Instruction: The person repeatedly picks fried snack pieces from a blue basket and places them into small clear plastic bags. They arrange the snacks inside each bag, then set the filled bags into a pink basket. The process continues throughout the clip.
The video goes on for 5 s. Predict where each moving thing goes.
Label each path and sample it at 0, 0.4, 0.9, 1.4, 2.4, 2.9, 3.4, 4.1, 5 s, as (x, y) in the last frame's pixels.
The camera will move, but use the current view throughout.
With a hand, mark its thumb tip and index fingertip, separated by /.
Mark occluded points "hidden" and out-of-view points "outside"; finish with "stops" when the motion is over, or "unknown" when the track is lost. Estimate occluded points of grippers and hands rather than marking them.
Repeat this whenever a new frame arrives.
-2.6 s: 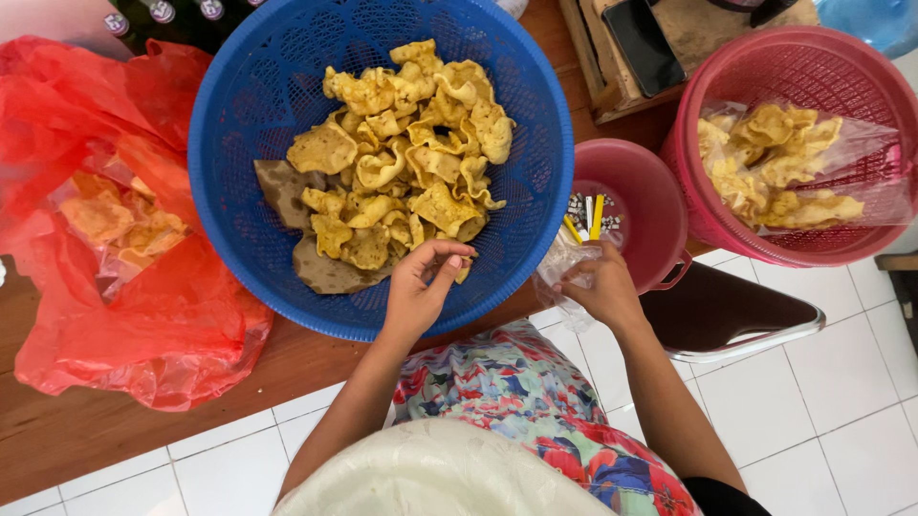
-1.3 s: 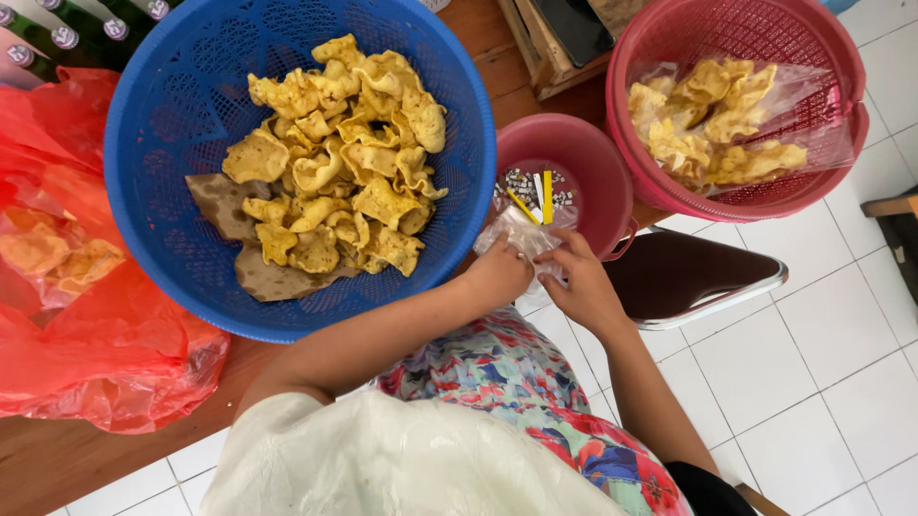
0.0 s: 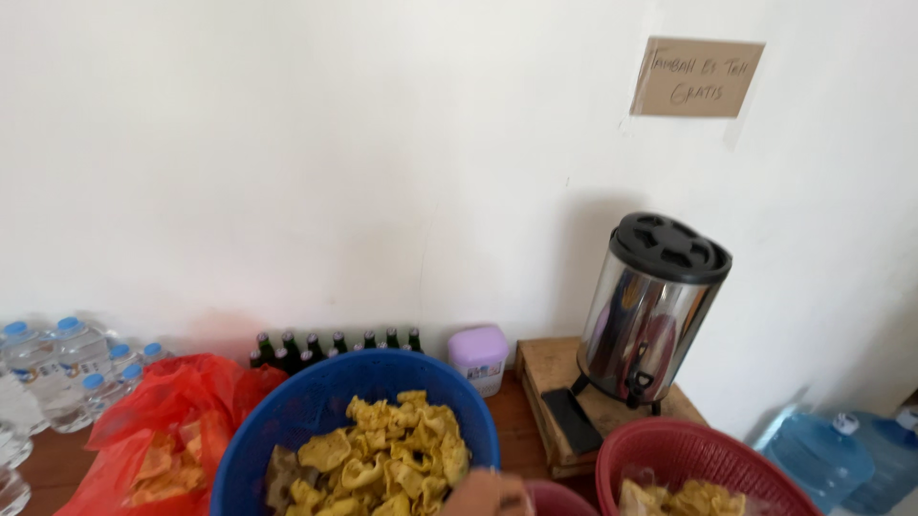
small clear plastic bag: hidden (501, 452) (439, 485) (411, 485) outside outside outside outside (232, 486)
flat fried snack piece: (324, 451) (324, 451) (324, 451) (324, 451) (324, 451) (324, 451) (324, 451) (324, 451) (334, 422)
left hand: (523, 464)/(523, 463) (496, 430)/(499, 432) (422, 466)/(441, 468) (396, 470)/(414, 470) outside/(355, 509) outside outside outside/(321, 507) (198, 510)/(276, 450)
right hand: (573, 473)/(576, 466) (541, 482)/(549, 470) (444, 482)/(450, 465) (412, 486)/(418, 467) (394, 501)/(402, 498) outside outside outside (324, 426)/(323, 418)

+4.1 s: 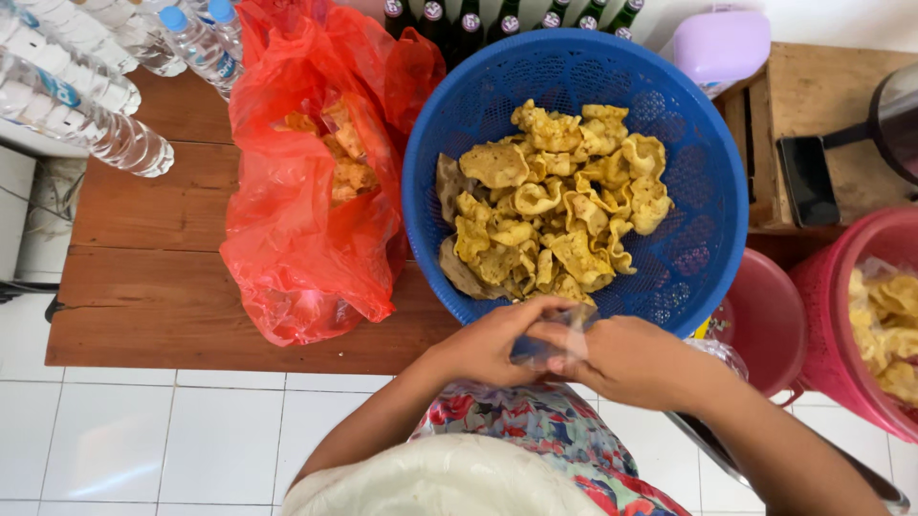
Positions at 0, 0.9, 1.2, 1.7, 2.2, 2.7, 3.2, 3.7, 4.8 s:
small clear plastic bag: (552, 344) (472, 264) (515, 288) (554, 342) (558, 351) (560, 360) (554, 359) (566, 358) (560, 334)
flat fried snack piece: (493, 163) (494, 142) (608, 177) (608, 264) (589, 300) (578, 323) (567, 317) (567, 349) (545, 334)
left hand: (546, 373)/(573, 305) (456, 300)/(506, 218) (491, 323)/(557, 251) (525, 372)/(602, 307) (535, 363)/(603, 317) (540, 359)/(603, 323) (525, 353)/(597, 296) (529, 384)/(604, 282) (545, 353)/(549, 301)
right hand: (558, 363)/(531, 334) (507, 162)/(504, 150) (648, 103)/(608, 92) (638, 214)/(589, 192) (603, 263)/(593, 236) (589, 295)/(591, 276) (603, 312)/(606, 300) (601, 302)/(599, 304) (615, 340)/(594, 323)

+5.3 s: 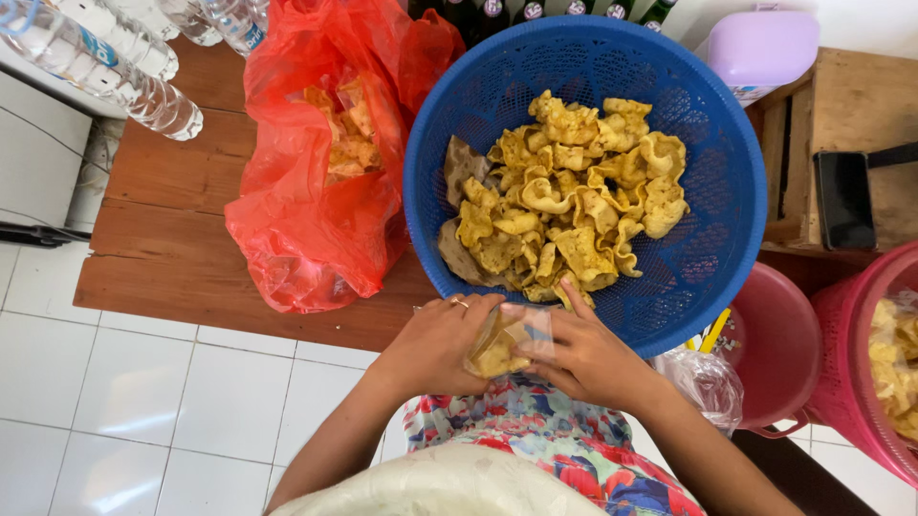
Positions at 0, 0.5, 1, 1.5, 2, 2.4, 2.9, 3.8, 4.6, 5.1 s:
small clear plastic bag: (509, 341) (434, 254) (401, 229) (428, 244) (550, 300) (572, 310) (560, 312) (565, 360) (591, 411) (699, 409)
flat fried snack piece: (498, 347) (415, 282) (388, 259) (407, 260) (518, 303) (542, 323) (543, 327) (541, 373) (560, 412) (668, 405)
long fried snack piece: hidden hidden (477, 189) (553, 179) (635, 260) (613, 275) (574, 291) (583, 331) (603, 391) (698, 388)
left hand: (488, 384)/(501, 296) (438, 334)/(403, 240) (420, 308)/(366, 212) (435, 312)/(398, 216) (495, 352)/(525, 266) (520, 364)/(553, 284) (521, 365)/(560, 272) (509, 368)/(607, 339) (542, 436)/(609, 346) (666, 354)/(666, 338)
right hand: (529, 368)/(514, 351) (537, 237)/(532, 223) (483, 237)/(467, 206) (561, 190)/(570, 152) (654, 260)/(683, 212) (627, 269)/(646, 233) (599, 280)/(591, 266) (614, 327)/(598, 310) (630, 392)/(625, 380) (687, 388)/(685, 362)

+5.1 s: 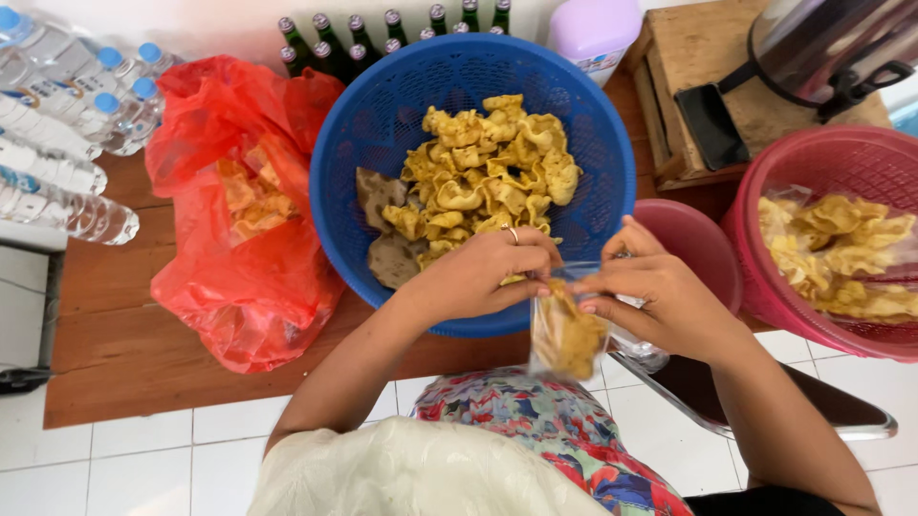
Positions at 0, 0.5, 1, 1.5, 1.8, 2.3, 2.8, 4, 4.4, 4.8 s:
small clear plastic bag: (568, 327) (644, 299) (708, 300) (800, 278) (907, 216) (833, 215) (817, 219) stops
flat fried snack piece: (568, 341) (671, 312) (761, 308) (868, 289) outside hidden hidden hidden hidden hidden
long fried snack piece: (562, 308) (669, 277) (758, 294) (860, 263) outside (849, 195) (822, 199) stops
left hand: (551, 296)/(547, 281) (685, 293)/(683, 223) (802, 263)/(792, 266) (886, 237)/(892, 237) (833, 223)/(837, 198) (640, 233)/(646, 223) (563, 262)/(570, 257) (553, 274)/(558, 270) stops
right hand: (581, 321)/(572, 298) (700, 308)/(698, 293) (825, 298)/(850, 307) outside outside (839, 237)/(877, 213) (604, 340)/(605, 328) (624, 330)/(624, 319) (618, 341)/(621, 323) (629, 323)/(621, 316)

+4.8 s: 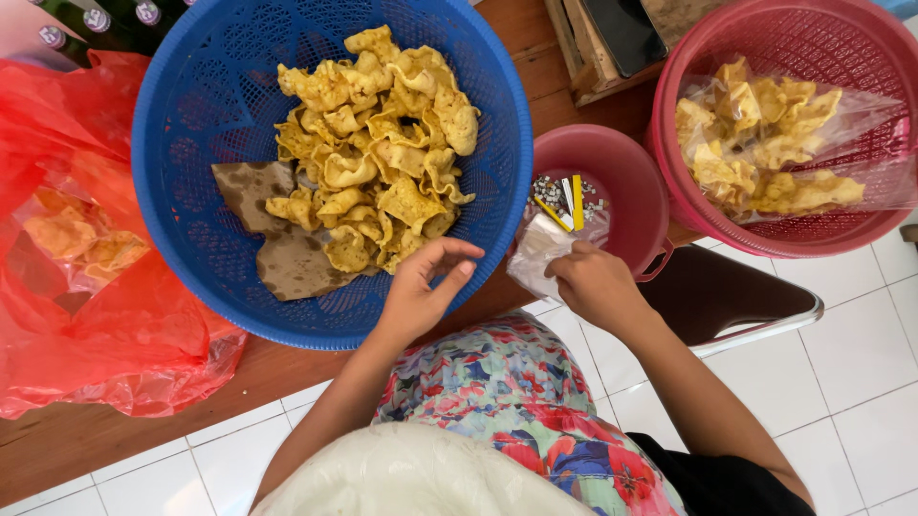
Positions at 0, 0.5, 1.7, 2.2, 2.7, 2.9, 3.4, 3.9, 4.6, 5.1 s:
small clear plastic bag: hidden (632, 250) (600, 261) (566, 286) (418, 398) (371, 414) (278, 353) (236, 350) (307, 368) (338, 393)
curled round fried snack piece: (349, 168) (349, 168) (349, 168) (349, 168) (349, 168) (349, 168) (349, 168) (359, 176) (354, 268) (357, 208)
left hand: (471, 265)/(478, 254) (526, 285)/(533, 239) (579, 261)/(574, 199) (523, 306)/(515, 291) (383, 411)/(374, 407) (346, 433)/(324, 417) (277, 358)/(271, 350) (232, 371)/(221, 368) (323, 350)/(315, 337) (325, 360)/(329, 350)
right hand: (560, 283)/(551, 277) (735, 219)/(748, 208) (605, 266)/(605, 253) (550, 290)/(555, 268) (440, 377)/(432, 371) (385, 400)/(389, 392) (350, 183)/(333, 162) (376, 188)/(374, 173) (370, 281)/(363, 260) (375, 213)/(346, 205)

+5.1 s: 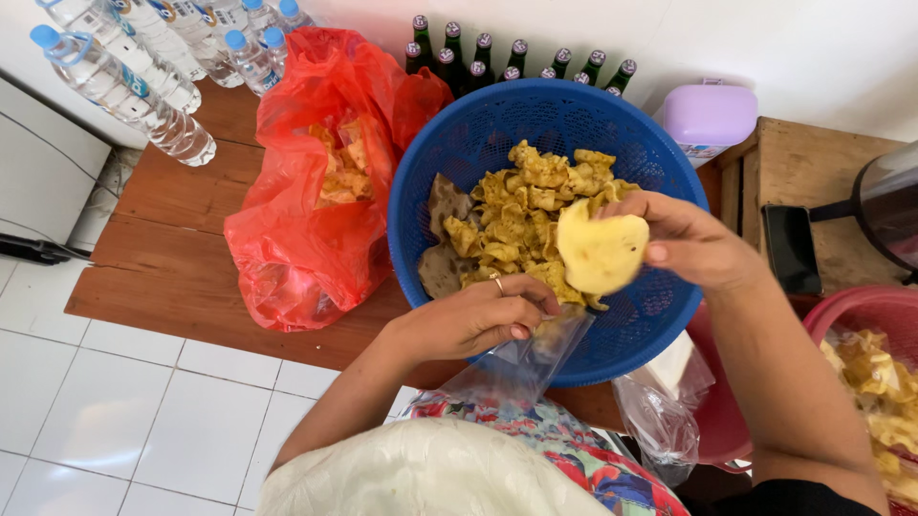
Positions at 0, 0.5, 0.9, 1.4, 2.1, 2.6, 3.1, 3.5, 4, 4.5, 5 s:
small clear plastic bag: (524, 365) (526, 373) (533, 384) (519, 394) (524, 351) (496, 232) (496, 255) (509, 297) (528, 357) (555, 350) (551, 348)
curled round fried snack piece: (601, 249) (567, 313) (588, 339) (591, 367) (638, 259) (613, 291) (580, 319) (578, 310) (591, 303) (590, 273) (580, 272)
left hand: (529, 336)/(537, 331) (524, 333)/(531, 321) (533, 349)/(523, 332) (519, 358)/(510, 345) (541, 330)/(536, 324) (539, 304)/(554, 301) (530, 331)/(534, 328) (546, 335)/(562, 332) (551, 297)/(555, 301) (552, 325)/(556, 333) (547, 324)/(553, 324)
right hand: (645, 257)/(613, 242) (608, 324)/(598, 318) (633, 330)/(604, 322) (632, 350)/(578, 334) (675, 287)/(649, 231) (649, 286)/(617, 259) (601, 298)/(582, 290) (595, 283)/(585, 282) (594, 317)/(577, 276) (627, 245)/(599, 263) (605, 262)/(585, 248)

